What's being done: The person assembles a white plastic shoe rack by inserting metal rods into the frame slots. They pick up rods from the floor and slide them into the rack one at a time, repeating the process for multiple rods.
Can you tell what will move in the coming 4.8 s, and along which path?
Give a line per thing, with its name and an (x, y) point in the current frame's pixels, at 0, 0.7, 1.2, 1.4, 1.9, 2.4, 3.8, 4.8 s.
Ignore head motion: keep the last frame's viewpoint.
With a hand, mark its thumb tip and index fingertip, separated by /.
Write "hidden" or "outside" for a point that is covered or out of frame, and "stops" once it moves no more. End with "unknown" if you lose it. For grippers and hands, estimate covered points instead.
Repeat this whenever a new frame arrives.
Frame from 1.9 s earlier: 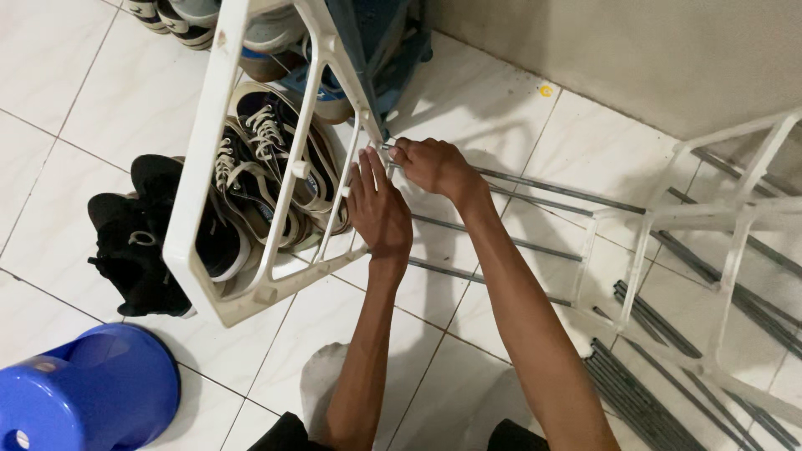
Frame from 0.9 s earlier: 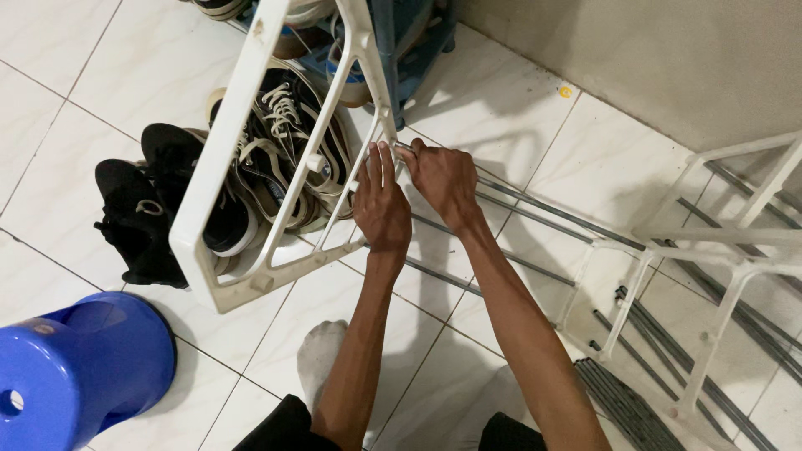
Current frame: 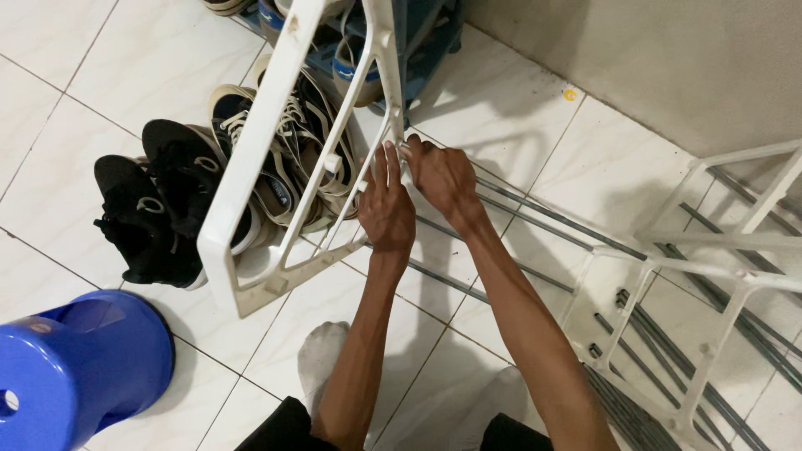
white plastic rack side frame: (313, 150) (295, 166) (294, 166) (293, 167) (274, 163) (290, 170) (263, 165) (310, 174)
gray metal rod with rust spots: (526, 203) (526, 210) (524, 209) (523, 208) (523, 212) (523, 209) (527, 197) (545, 189)
left hand: (390, 184)/(388, 145) (398, 158)/(395, 156) (394, 158)/(393, 156) (394, 155)/(391, 150) (393, 155)/(388, 148) (396, 158)/(392, 155) (388, 156)/(383, 146) (528, 192)/(544, 173)
right hand: (404, 150)/(417, 152) (399, 146)/(406, 167) (398, 151)/(414, 152) (403, 156)/(414, 156) (398, 148)/(412, 168) (401, 158)/(413, 157) (401, 158)/(410, 160) (534, 194)/(543, 177)

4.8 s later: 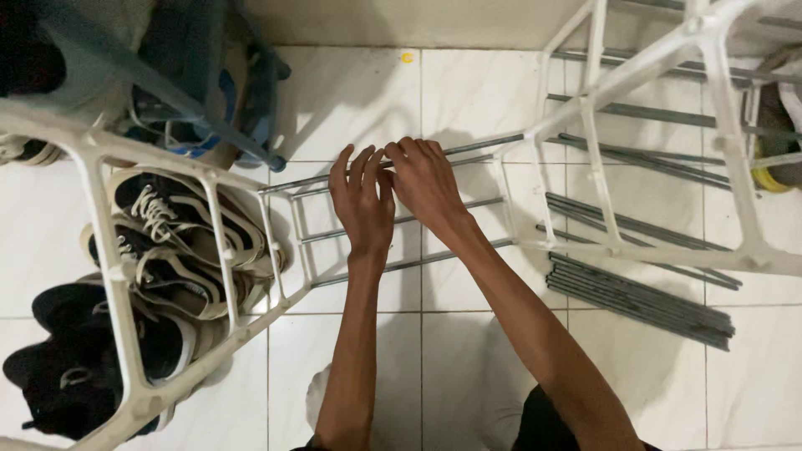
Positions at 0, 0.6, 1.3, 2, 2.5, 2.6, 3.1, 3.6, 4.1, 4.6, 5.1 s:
white plastic rack side frame: (652, 157) (734, 150) (739, 159) (731, 162) (733, 157) (734, 156) (731, 158) (729, 158) (727, 158) (723, 157) (730, 153)
gray metal rod with rust spots: (395, 163) (412, 157) (408, 173) (413, 178) (415, 175) (412, 176) (411, 184) stops
left hand: (381, 174)/(379, 151) (528, 147)/(542, 125) (529, 143)/(536, 137) (533, 138)/(536, 132) (523, 143)/(539, 130) (520, 147)/(540, 132) (532, 139)/(530, 139) (517, 149)/(535, 130) (524, 150)/(536, 128) (522, 144)/(526, 136) (519, 145)/(532, 132)
right hand: (392, 171)/(389, 153) (534, 157)/(551, 130) (541, 162)/(549, 137) (538, 166)/(545, 137) (535, 165)/(545, 136) (535, 167)/(544, 138) (537, 160)/(547, 133) (536, 163)/(545, 136) (533, 165)/(545, 136) (535, 162)/(540, 137) (537, 159)/(546, 131)

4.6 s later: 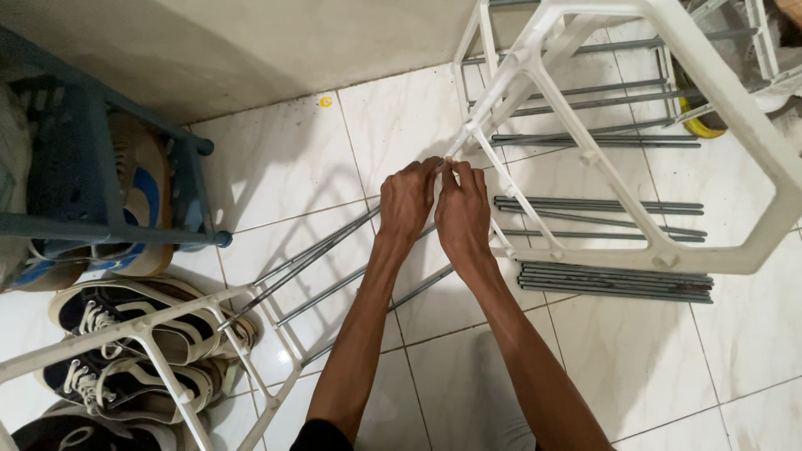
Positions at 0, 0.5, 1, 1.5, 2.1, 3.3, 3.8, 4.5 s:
white plastic rack side frame: (599, 157) (601, 153) (605, 163) (600, 150) (588, 175) (557, 273) stops
gray metal rod with rust spots: (336, 241) (332, 239) (332, 242) (318, 254) (316, 247) (360, 296) (466, 302) (544, 295)
left hand: (433, 170)/(437, 161) (430, 173)/(439, 158) (436, 176)/(443, 154) (415, 181)/(421, 167) (430, 204)/(433, 189) (489, 315)/(484, 303) (534, 310)/(544, 297) (544, 300)/(550, 293)
right hand: (448, 187)/(446, 162) (448, 184)/(449, 155) (449, 182)/(450, 156) (452, 178)/(452, 153) (440, 202)/(453, 171) (504, 310)/(503, 299) (591, 315)/(591, 303) (623, 314)/(623, 302)

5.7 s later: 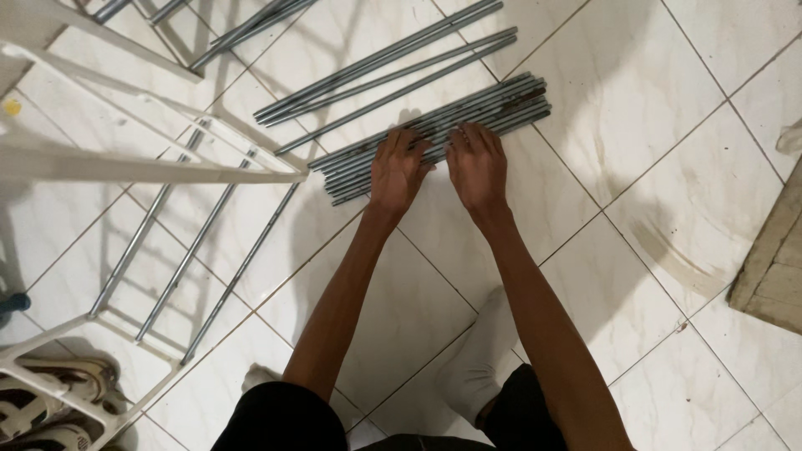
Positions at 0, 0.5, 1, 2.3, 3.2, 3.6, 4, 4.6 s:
white plastic rack side frame: (138, 132) (138, 132) (155, 127) (157, 85) (173, 27) (194, 72) (248, 114) (248, 114)
gray metal rod with rust spots: (432, 135) (422, 159) stops
gray metal rod: (243, 268) (243, 268) (243, 268) (219, 283) (185, 296) (179, 300) (170, 302) (168, 311)
left hand: (431, 168)/(429, 144) (364, 167)/(359, 154) (280, 211)/(258, 200) (266, 248)/(268, 228) (262, 243)/(258, 238) (264, 235)/(262, 228) (264, 228)/(263, 222) (257, 237)/(255, 231)
right hand: (450, 145)/(455, 133) (366, 148)/(367, 131) (298, 168)/(304, 154) (300, 155)/(307, 146) (291, 148)/(288, 129) (261, 192)/(261, 161) (287, 220)/(273, 201) (278, 231)/(271, 217)

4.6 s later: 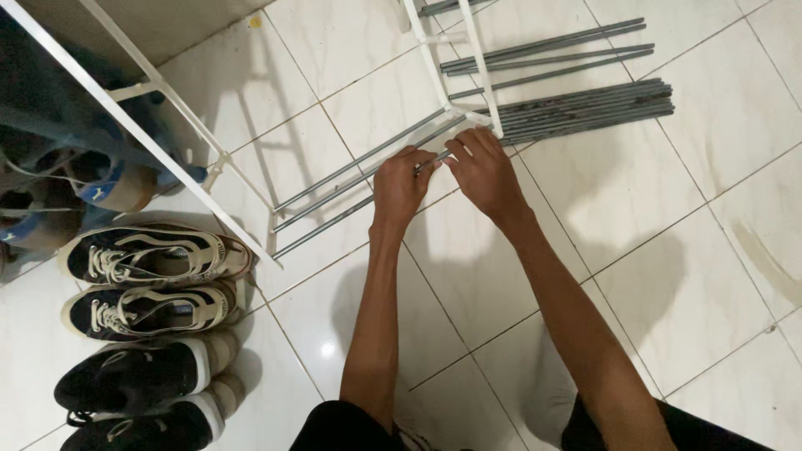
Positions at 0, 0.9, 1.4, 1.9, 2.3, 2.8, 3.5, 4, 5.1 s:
white plastic rack side frame: (163, 125) (163, 125) (163, 125) (163, 125) (163, 125) (163, 125) (163, 125) (163, 125) (202, 219)
white plastic rack side frame: (457, 63) (448, 64) (447, 73) (447, 74) (446, 73) (437, 66) (443, 68) (446, 68) (396, 92)
gray metal rod: (373, 198) (380, 193) (371, 197) (373, 196) (368, 200) (369, 209) (368, 205) (369, 204) (378, 215)
left hand: (437, 161)/(434, 158) (435, 165)/(438, 153) (471, 146)/(472, 133) (477, 148)/(475, 138) (472, 152)/(467, 142) (474, 148)/(464, 149) (484, 149)/(468, 153) (463, 159)/(458, 154) (249, 270)/(241, 261)
right hand: (448, 164)/(449, 148) (475, 141)/(477, 114) (478, 139)/(477, 106) (486, 152)/(483, 123) (484, 144)/(483, 116) (483, 148)/(481, 117) (486, 149)/(482, 119) (485, 144)/(488, 114) (282, 274)/(288, 267)

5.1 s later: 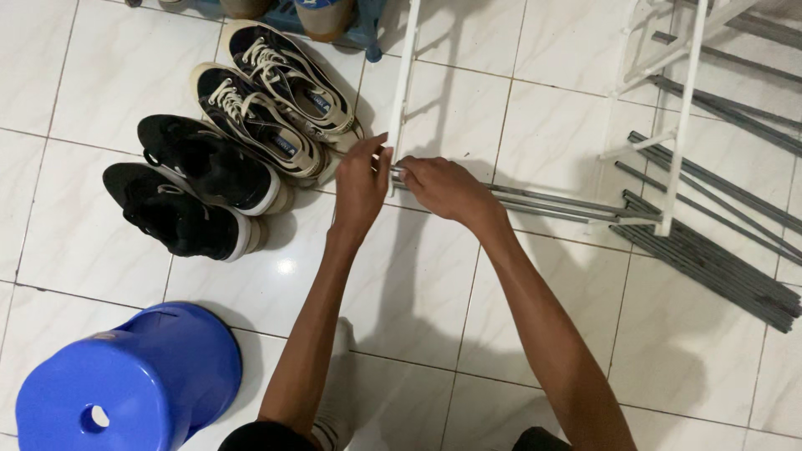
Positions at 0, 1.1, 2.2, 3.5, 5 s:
left hand: (388, 149)/(384, 137) (398, 146)/(395, 167) stops
right hand: (405, 175)/(406, 173) (415, 176)/(431, 185) (407, 181)/(432, 179) (405, 179)/(420, 178) (404, 179)/(418, 196)

